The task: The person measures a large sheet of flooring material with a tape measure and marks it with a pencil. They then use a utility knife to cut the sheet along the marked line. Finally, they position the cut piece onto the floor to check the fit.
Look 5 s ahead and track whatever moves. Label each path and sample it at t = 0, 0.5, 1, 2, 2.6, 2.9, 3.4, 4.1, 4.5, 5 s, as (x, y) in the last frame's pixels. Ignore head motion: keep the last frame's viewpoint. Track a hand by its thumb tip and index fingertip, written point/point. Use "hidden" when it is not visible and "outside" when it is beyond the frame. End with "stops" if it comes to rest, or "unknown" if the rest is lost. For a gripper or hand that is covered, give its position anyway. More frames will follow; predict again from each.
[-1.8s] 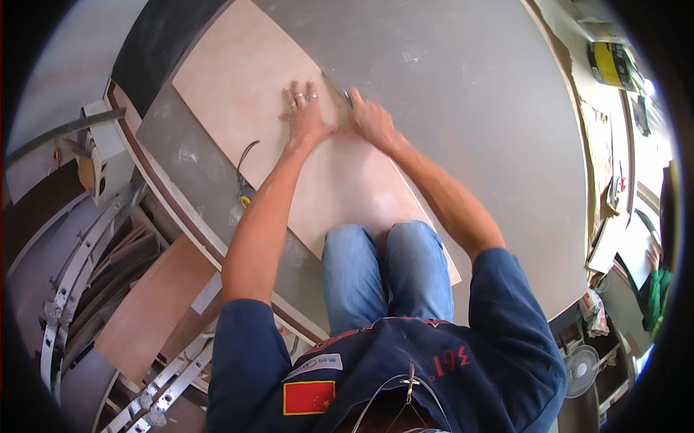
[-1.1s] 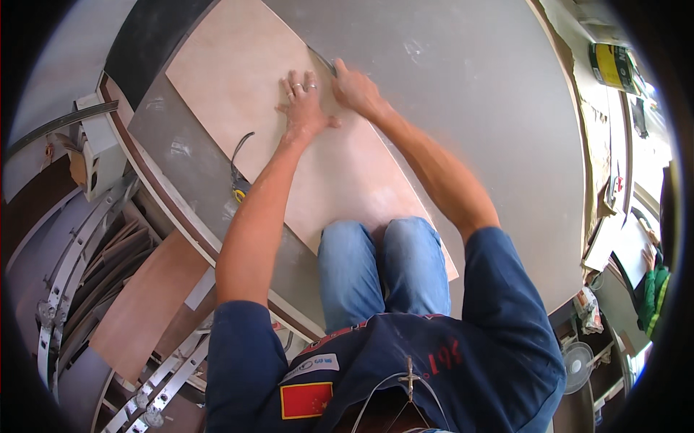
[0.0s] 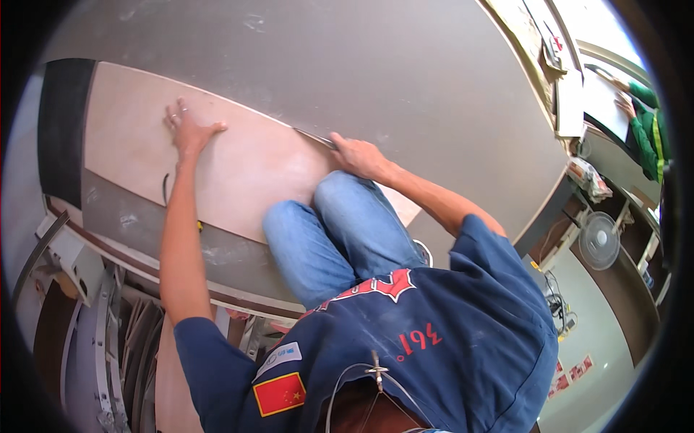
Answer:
metal cutting knife: (323, 141) (305, 156) (300, 168) stops
large gray laminate sheet: (314, 87) (314, 87) (314, 87) (259, 57) (248, 27) (227, 11) outside (195, 1) outside (171, 2)
left hand: (219, 128)/(175, 100) (181, 101)/(171, 98) (181, 99)/(166, 98) (180, 105)/(164, 102) (179, 106)/(164, 103) (180, 105)/(164, 103) (187, 109)/(169, 106) (186, 101)/(168, 100) stops
right hand: (333, 153)/(336, 142) (318, 160)/(306, 152) outside outside outside outside outside unknown

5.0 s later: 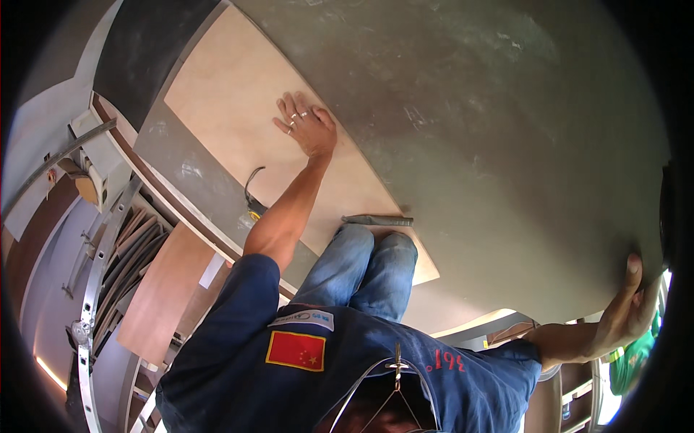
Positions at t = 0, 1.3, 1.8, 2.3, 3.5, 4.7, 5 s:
large gray laminate sheet: (423, 124) (423, 129) (427, 130) (430, 131) (461, 114) stops
left hand: (315, 110)/(297, 95) (317, 107)/(299, 92) (315, 106)/(298, 91) (314, 107)/(297, 93) (297, 100)/(283, 90) (306, 99)/(287, 88) (270, 115)/(264, 102)

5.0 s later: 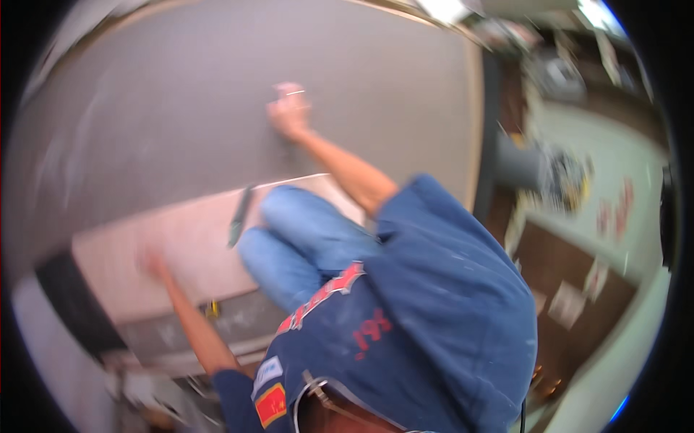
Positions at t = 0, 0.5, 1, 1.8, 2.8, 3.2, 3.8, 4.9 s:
light plywood board: (201, 249) (201, 249) (201, 249) (201, 249) (201, 249) (201, 249) (201, 249) (219, 226)
left hand: (160, 247)/(151, 244) (231, 286)/(224, 284) (243, 280)/(236, 276) (279, 302)/(273, 300) (351, 333)/(341, 331) (367, 339)/(359, 338) (344, 379)/(336, 379) (305, 260)/(297, 253)
right hand: (277, 108)/(283, 94) (403, 209)/(421, 197) (427, 199)/(444, 193) (423, 178)/(435, 165) (351, 168)/(351, 137) (349, 166)/(349, 132) (352, 167)/(349, 137) (353, 173)/(362, 158)

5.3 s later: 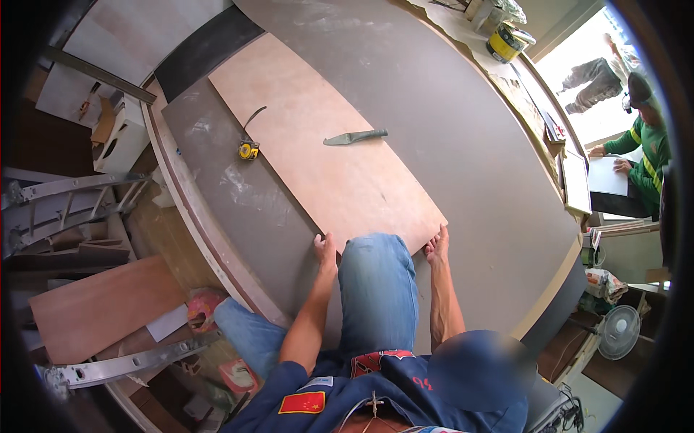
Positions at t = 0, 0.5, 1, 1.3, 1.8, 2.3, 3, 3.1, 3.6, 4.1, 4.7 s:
light plywood board: (325, 141) (336, 149) (352, 155) (408, 149) (470, 163) (484, 159) (460, 132) stops
yellow tape measure: (248, 150) (248, 150) (248, 150) (248, 150) (248, 150) (248, 150) (260, 150) (264, 148) (361, 236) (368, 419) (360, 370)
left hand: (326, 233)/(320, 235) (290, 196)/(301, 196) (314, 203)/(317, 200) (373, 193)/(380, 198) (452, 198)/(451, 201) (318, 211)/(316, 209) (243, 253)/(240, 252) (246, 251)/(245, 250) (243, 258)/(242, 254) (222, 253)/(223, 245) (254, 271)/(256, 262)
right hand: (441, 223)/(430, 226) (452, 228)/(441, 221) (469, 240)/(460, 233) (500, 262)/(491, 253) (539, 260)/(531, 254) (538, 222)/(545, 224) (260, 165)/(259, 138) (259, 163)/(260, 137) (347, 243)/(369, 233) (378, 418)/(383, 421) (363, 374)/(370, 371)

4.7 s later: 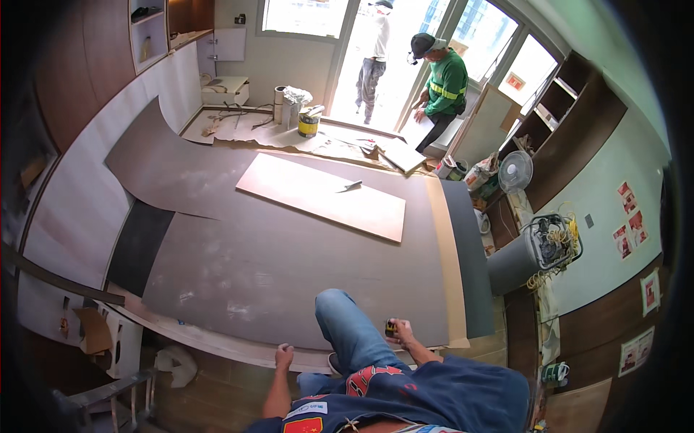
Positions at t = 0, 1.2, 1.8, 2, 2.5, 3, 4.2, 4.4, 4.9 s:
large gray laminate sheet: (293, 233) (293, 233) (293, 233) (293, 233) (293, 233) (277, 260) (263, 256) (265, 250) (273, 258)
yellow tape measure: (391, 328) (337, 287) (338, 286) (331, 284) (370, 294) (384, 308) (369, 315) stops
left hand: (291, 346)/(286, 344) (281, 359)/(283, 360) (276, 366)/(276, 367) (267, 360)/(267, 361) (262, 354)/(262, 355) (264, 341)/(259, 350) (251, 307)/(256, 315) (251, 296)/(252, 302) (251, 306)/(253, 312)
right hand: (392, 321)/(395, 323) (342, 280)/(335, 275) (341, 280)/(339, 273) (339, 280)/(338, 272) (365, 300)/(370, 287) (372, 309)/(381, 296) (357, 318)/(363, 303) stops

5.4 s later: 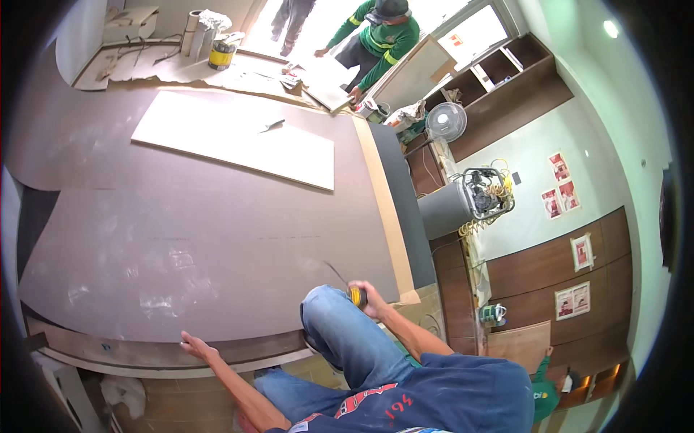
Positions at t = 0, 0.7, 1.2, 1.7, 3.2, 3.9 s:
large gray laminate sheet: (211, 211) (260, 226) (225, 222) (228, 219) (246, 208) (258, 207)
yellow tape measure: (357, 296) (351, 322) hidden hidden (359, 322) (359, 322)
left hand: (184, 330)/(187, 332) (172, 334)/(172, 339) (171, 339)/(173, 347) (171, 343)/(172, 349) (134, 332)/(136, 337) (127, 334)/(127, 337)
right hand: (361, 285)/(352, 288) (350, 337)/(350, 326) (403, 261)/(409, 257) (396, 253)/(394, 255) (374, 248)/(376, 252) (371, 251)/(374, 252)

